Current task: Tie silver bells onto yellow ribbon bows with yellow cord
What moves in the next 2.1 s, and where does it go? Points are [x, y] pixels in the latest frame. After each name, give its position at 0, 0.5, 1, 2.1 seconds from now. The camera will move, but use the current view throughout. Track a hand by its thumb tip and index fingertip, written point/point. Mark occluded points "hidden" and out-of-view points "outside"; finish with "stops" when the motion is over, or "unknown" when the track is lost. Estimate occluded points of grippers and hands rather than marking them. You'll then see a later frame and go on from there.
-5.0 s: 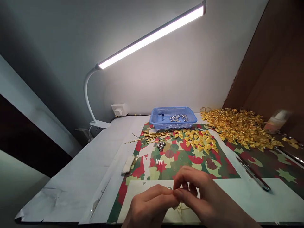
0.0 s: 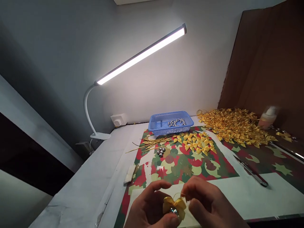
yellow ribbon bow: [174, 205] [176, 201] [181, 193] [180, 184]
silver bell: hidden [178, 210] [182, 199] [178, 189]
yellow cord: [177, 194] [184, 203] [192, 212] [198, 186]
right hand: [182, 200]/[184, 208] [179, 191]/[183, 210] [185, 185]/[190, 203] [216, 171]/[205, 164]

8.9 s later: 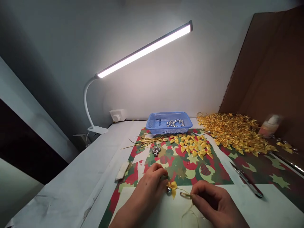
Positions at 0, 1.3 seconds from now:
yellow ribbon bow: [172, 187] [181, 198]
silver bell: [169, 191] [178, 206]
yellow cord: [188, 212] [181, 221]
left hand: [165, 179]/[172, 182] [177, 195]/[181, 201]

